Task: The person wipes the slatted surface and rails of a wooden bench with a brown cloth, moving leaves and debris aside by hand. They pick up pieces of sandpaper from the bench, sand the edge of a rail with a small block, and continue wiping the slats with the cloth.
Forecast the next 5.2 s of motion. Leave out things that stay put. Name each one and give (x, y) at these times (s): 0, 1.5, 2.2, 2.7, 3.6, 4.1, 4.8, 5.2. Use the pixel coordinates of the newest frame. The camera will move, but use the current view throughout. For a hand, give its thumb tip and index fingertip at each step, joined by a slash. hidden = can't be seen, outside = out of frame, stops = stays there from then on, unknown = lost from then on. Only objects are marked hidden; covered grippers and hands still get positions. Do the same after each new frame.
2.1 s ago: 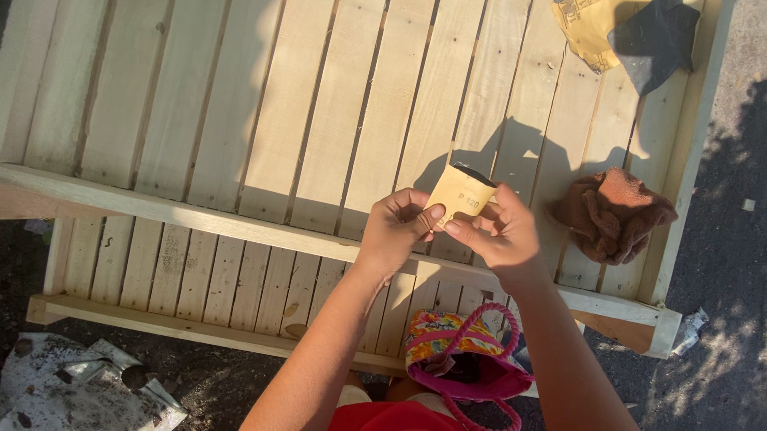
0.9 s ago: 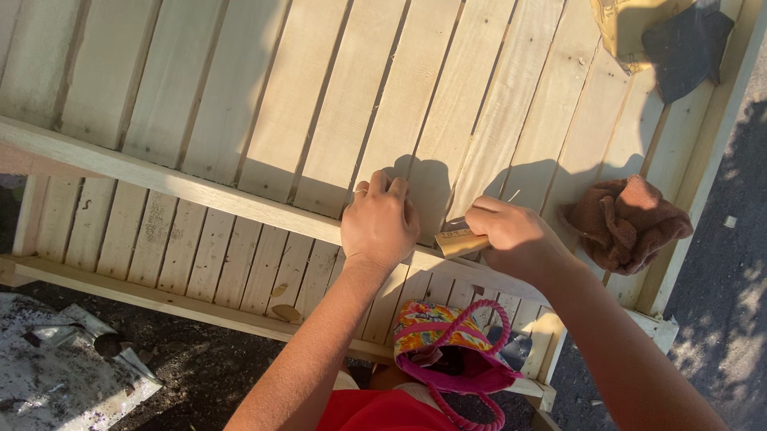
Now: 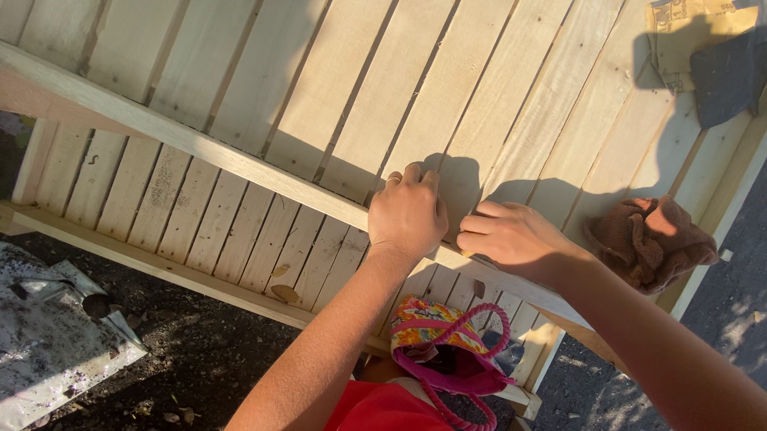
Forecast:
folded sandpaper piece, yellow back and dark grit: hidden (440, 246) (454, 236) (463, 229) (511, 253) (506, 251) (500, 248) (506, 245)
left hand: (431, 202)/(421, 194) (409, 212)/(412, 157) (411, 215)/(410, 162) (412, 211)/(413, 159) stops
right hand: (484, 251)/(471, 246) (455, 249)/(453, 244) (475, 227)/(477, 207) (460, 244)/(466, 218) (510, 257)/(513, 237) (507, 257)/(504, 238) (499, 259)/(499, 235) (506, 241)/(514, 222)

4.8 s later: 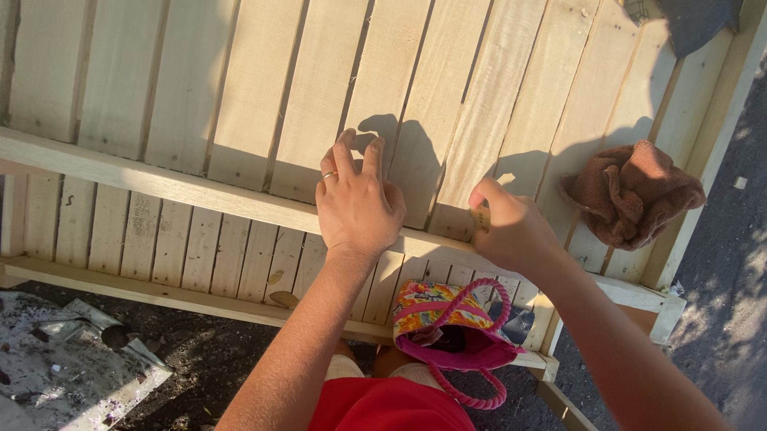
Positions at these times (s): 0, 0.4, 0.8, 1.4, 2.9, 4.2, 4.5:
folded sandpaper piece, yellow back and dark grit: (482, 215) (487, 211) (494, 210) (545, 220) hidden (723, 172) (723, 172)
brown cloth: (633, 194) (633, 194) (633, 194) (633, 194) (633, 194) (633, 212) (704, 180)
left hand: (380, 190)/(371, 140) (377, 189)/(370, 143) (373, 190)/(363, 146) (504, 216)/(498, 211) (404, 202)/(405, 176) (522, 264)/(522, 263) (513, 228)/(526, 198)
right hand: (481, 227)/(477, 203) (486, 208)/(490, 186) (488, 217)/(491, 213) (534, 227)/(539, 212) (467, 217)/(474, 217) (594, 232)/(654, 196) (640, 197)/(704, 176)

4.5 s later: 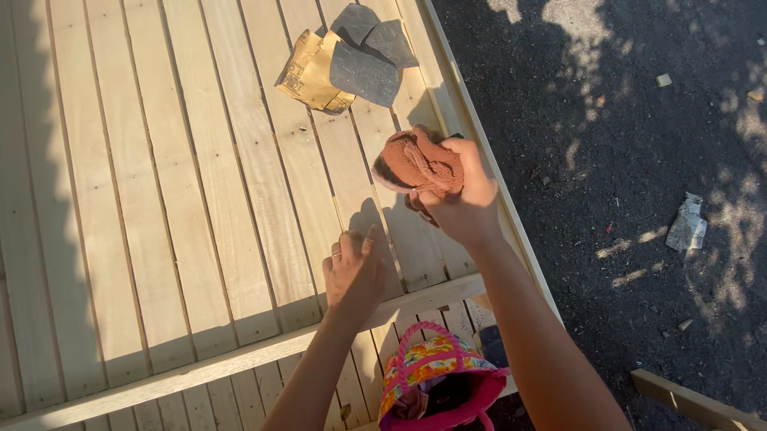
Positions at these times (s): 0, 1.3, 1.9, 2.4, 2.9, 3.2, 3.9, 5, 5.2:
brown cloth: (421, 165) (454, 245) (704, 188) (548, 210) (115, 368) (108, 331) (403, 289) outside outside
left hand: (383, 264)/(379, 235) (336, 288)/(306, 246) (331, 297)/(308, 252) (258, 318)/(225, 281) (187, 362)/(89, 340) (110, 316)/(19, 310) (344, 263)/(395, 239) (653, 192)/(615, 155) outside
right hand: (423, 192)/(442, 154) (471, 240)/(485, 200) (606, 194)/(616, 154) (601, 186)/(624, 149) (158, 361)/(144, 322) (162, 355)/(155, 309) (501, 239)/(439, 217) outside outside

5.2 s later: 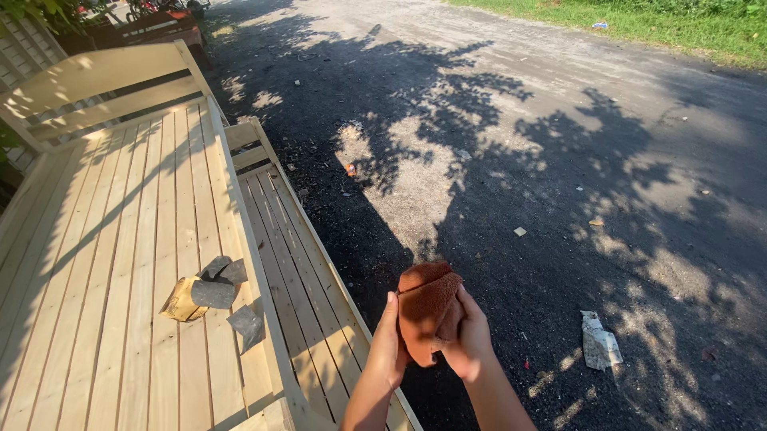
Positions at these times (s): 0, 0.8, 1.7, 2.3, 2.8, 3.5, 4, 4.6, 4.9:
brown cloth: (428, 310) (472, 231) (352, 160) (259, 199) (227, 212) (249, 150) (164, 202) (136, 247) (198, 131)
left hand: (387, 295)/(412, 286) (442, 220)/(444, 219) (324, 158)/(339, 152) (216, 228)/(206, 233) (180, 263)/(176, 261) (246, 177)/(239, 171) (167, 192)/(147, 208) (155, 230)/(135, 238) (208, 134)/(195, 128)
right hand: (460, 289)/(437, 283) (500, 213)/(479, 216) (356, 138)/(344, 152) (256, 189)/(248, 194) (219, 204)/(220, 210) (245, 143)/(250, 144) (180, 191)/(167, 194) (225, 171)/(222, 175) (243, 156)/(241, 158)

